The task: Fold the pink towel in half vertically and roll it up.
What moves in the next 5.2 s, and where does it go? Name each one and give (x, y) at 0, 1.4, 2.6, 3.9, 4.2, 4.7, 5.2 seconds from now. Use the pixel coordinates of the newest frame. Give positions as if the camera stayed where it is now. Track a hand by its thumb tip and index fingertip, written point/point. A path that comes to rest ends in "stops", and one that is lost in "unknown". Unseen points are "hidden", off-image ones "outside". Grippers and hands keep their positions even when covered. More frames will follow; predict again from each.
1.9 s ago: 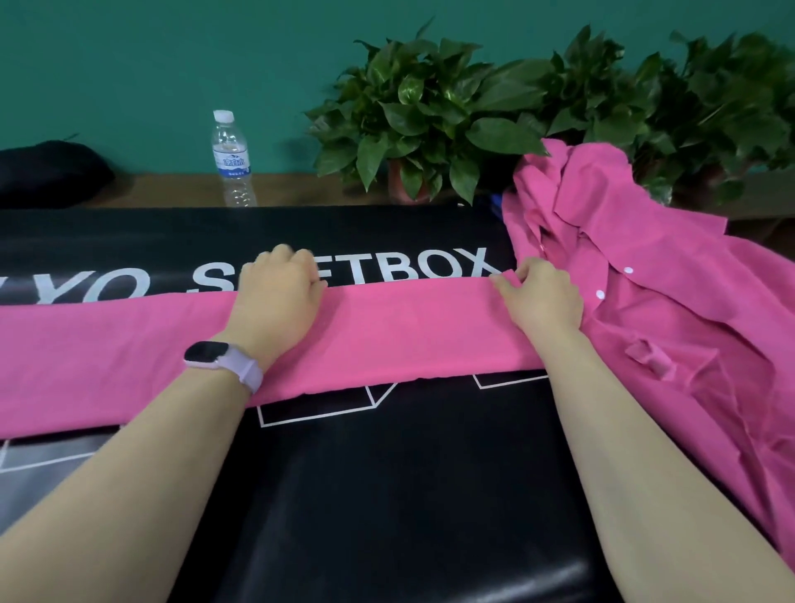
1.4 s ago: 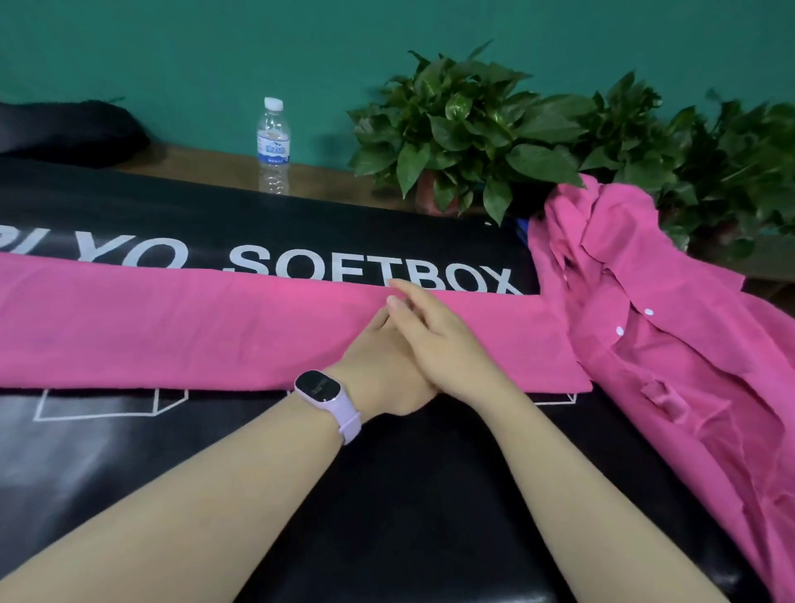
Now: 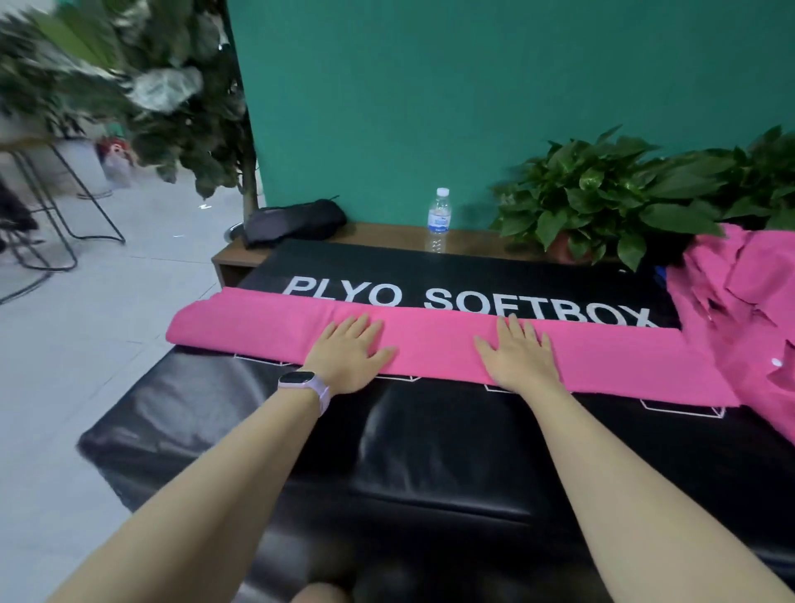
pink towel with hanging loop: (435, 344) (445, 406) (426, 411) (426, 384) (452, 397) (409, 407) (409, 380)
left hand: (392, 347)/(378, 318) (193, 377)/(179, 395) (204, 395)/(200, 366) (254, 358)/(256, 348) (372, 357)/(316, 335) (398, 335)/(391, 311) (356, 292)/(367, 292)
right hand: (479, 336)/(503, 316) (324, 393)/(309, 372) (267, 455)/(294, 371) (370, 382)/(379, 343) (376, 391)/(399, 352) (403, 397)/(397, 353) (393, 336)/(398, 307)

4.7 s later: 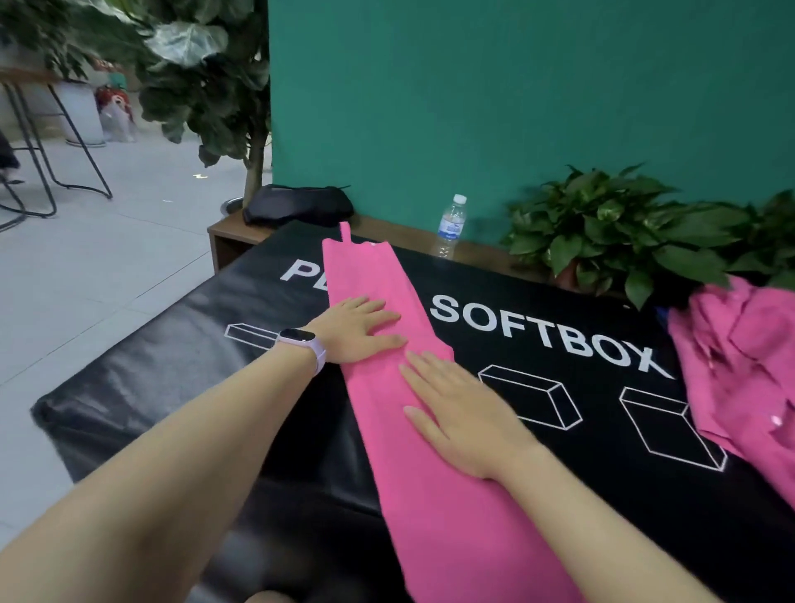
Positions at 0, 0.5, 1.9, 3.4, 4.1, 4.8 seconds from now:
pink towel with hanging loop: (410, 416) (409, 387) (403, 366) (430, 358) (419, 340) (413, 343)
left hand: (406, 338)/(397, 312) (363, 286)/(373, 288) (382, 294)/(387, 293) (401, 382)/(388, 359) (382, 363)/(370, 379) (361, 373)/(374, 366)
right hand: (407, 406)/(404, 358) (397, 338)/(405, 309) (391, 375)/(388, 331) (432, 442)/(437, 417) (433, 393)/(434, 388) (440, 391)/(439, 394)

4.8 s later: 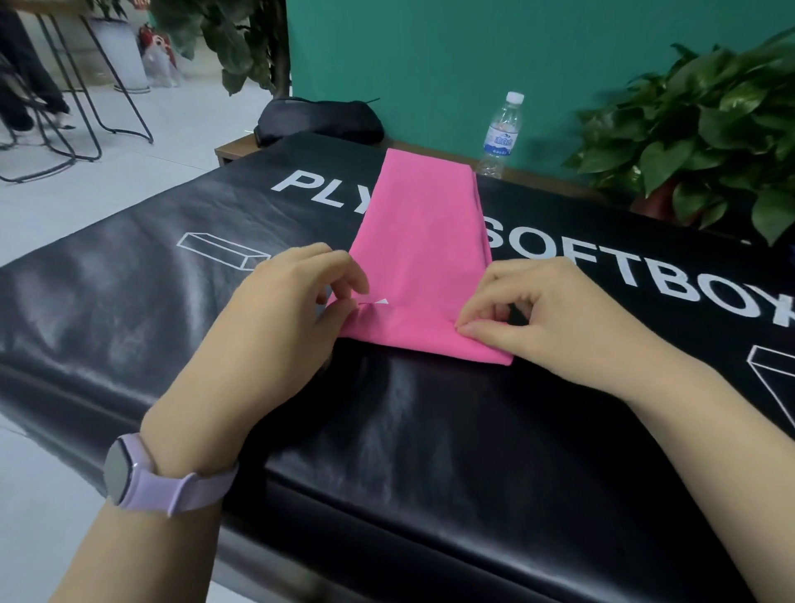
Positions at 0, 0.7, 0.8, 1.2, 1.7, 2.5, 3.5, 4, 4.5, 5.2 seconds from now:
pink towel with hanging loop: (422, 255) (429, 248) (431, 247) (438, 247) (467, 248) (465, 237) (455, 218) (443, 207) stops
left hand: (348, 303)/(365, 292) (360, 288)/(348, 314) (358, 280)/(343, 306) (367, 285)/(368, 294) (461, 332)/(428, 318) (459, 284)/(428, 288) (458, 255)/(430, 271) (446, 230)/(424, 245) (457, 251)/(433, 249) (424, 213)/(423, 229)
right hand: (464, 334)/(461, 338) (473, 310)/(467, 313) (474, 311)/(475, 310) (467, 348)/(486, 340) (518, 326)/(533, 336) (503, 306)/(498, 303) (493, 266)/(493, 280) (486, 256)/(484, 264) (481, 220)/(486, 246) (475, 216)/(486, 239)

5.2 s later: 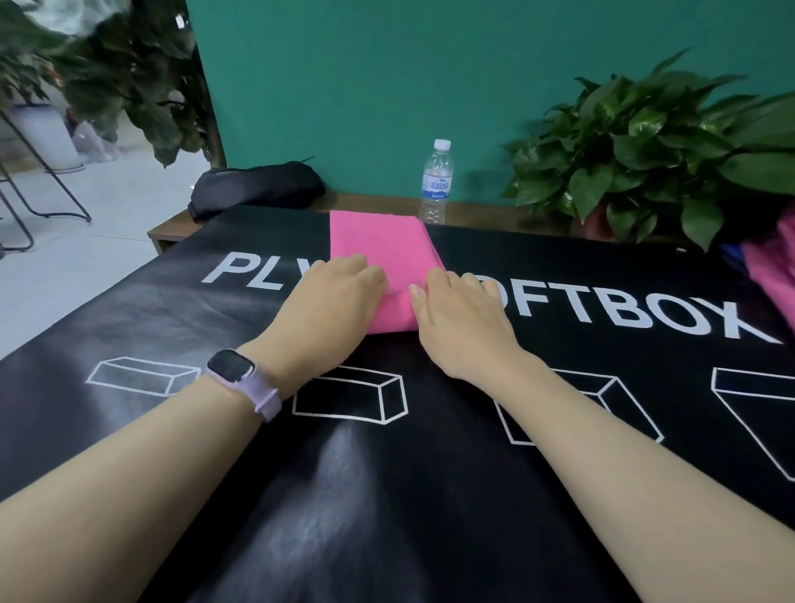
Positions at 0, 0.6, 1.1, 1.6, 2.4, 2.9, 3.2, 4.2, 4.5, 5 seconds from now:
pink towel with hanging loop: (388, 274) (394, 283) (395, 277) (394, 275) (397, 282) (397, 279) (397, 271) (399, 507) (397, 492) (391, 445)
left hand: (366, 288)/(368, 305) (390, 305)/(368, 326) (372, 303)/(365, 321) (391, 305)/(371, 321) (388, 294)/(369, 311) (385, 285)/(375, 304) (384, 294)/(368, 314) outside outside (343, 552)/(368, 559)
right hand: (418, 283)/(435, 302) (418, 309)/(431, 315) (404, 305)/(418, 313) (412, 289)/(420, 299) (429, 307)/(433, 320) (398, 307)/(412, 310) (408, 285)/(422, 293) outside (468, 578)/outside (473, 541)/outside

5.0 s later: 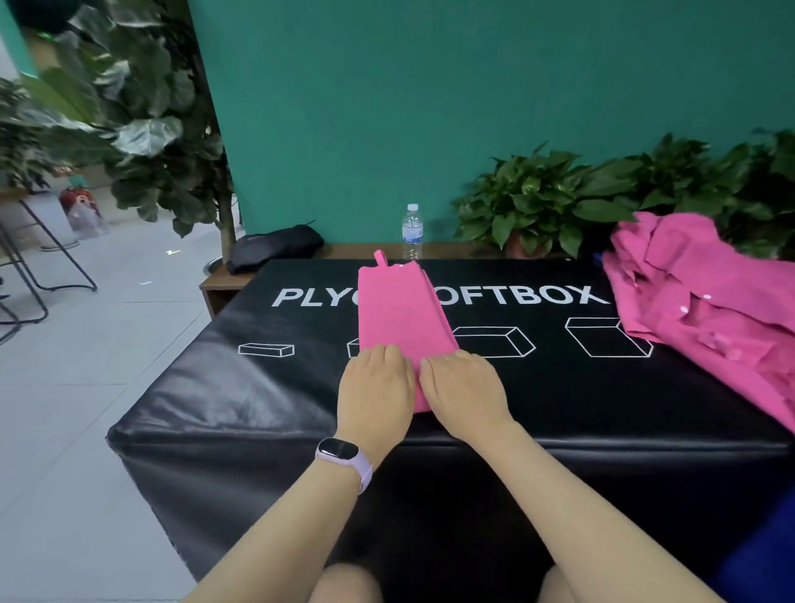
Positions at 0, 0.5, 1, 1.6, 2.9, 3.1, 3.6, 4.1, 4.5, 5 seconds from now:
pink towel with hanging loop: (404, 334) (403, 330) (402, 321) (414, 347) (415, 330) (415, 329) (414, 322) (417, 346) (420, 349) (421, 342)
left hand: (393, 362)/(400, 377) (387, 383)/(390, 390) (390, 354)/(398, 360) (390, 382)/(390, 394) (397, 361)/(401, 375) (391, 363)/(391, 372) (383, 347)/(385, 354) (382, 384)/(390, 387) (406, 376)/(403, 398) (400, 363)/(396, 378)
right hand: (441, 376)/(445, 392) (424, 361)/(433, 376) (415, 339)/(425, 362) (446, 406)/(440, 405) (423, 349)/(421, 351) (421, 341)/(427, 362) (426, 339)/(432, 363) (440, 378)/(446, 399) (434, 374)/(442, 389) (429, 368)/(436, 383)

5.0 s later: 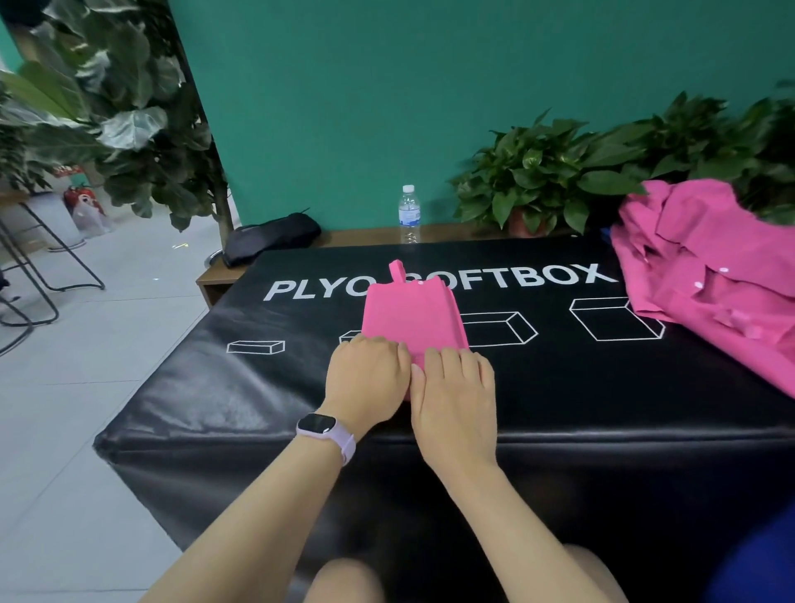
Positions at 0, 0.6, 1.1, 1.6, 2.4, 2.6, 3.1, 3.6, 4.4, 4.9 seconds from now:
pink towel with hanging loop: (412, 334) (410, 326) (409, 320) (410, 357) (410, 347) (410, 343) (404, 338) (405, 328) (414, 357) (417, 351)
left hand: (391, 357)/(388, 372) (398, 331)/(387, 354) (391, 330)/(389, 348) (400, 370)/(390, 391) (388, 373)/(391, 385) (372, 386)/(378, 385) (389, 342)/(395, 355) (392, 329)/(386, 342) (387, 377)/(399, 382) (397, 343)/(390, 359)
right hand: (421, 362)/(430, 376) (435, 341)/(431, 352) (426, 328)/(428, 347) (438, 368)/(445, 395) (436, 349)/(443, 381) (431, 346)/(441, 377) (428, 323)/(436, 344) (419, 320)/(432, 348) (437, 353)/(441, 372) (430, 335)/(437, 351)

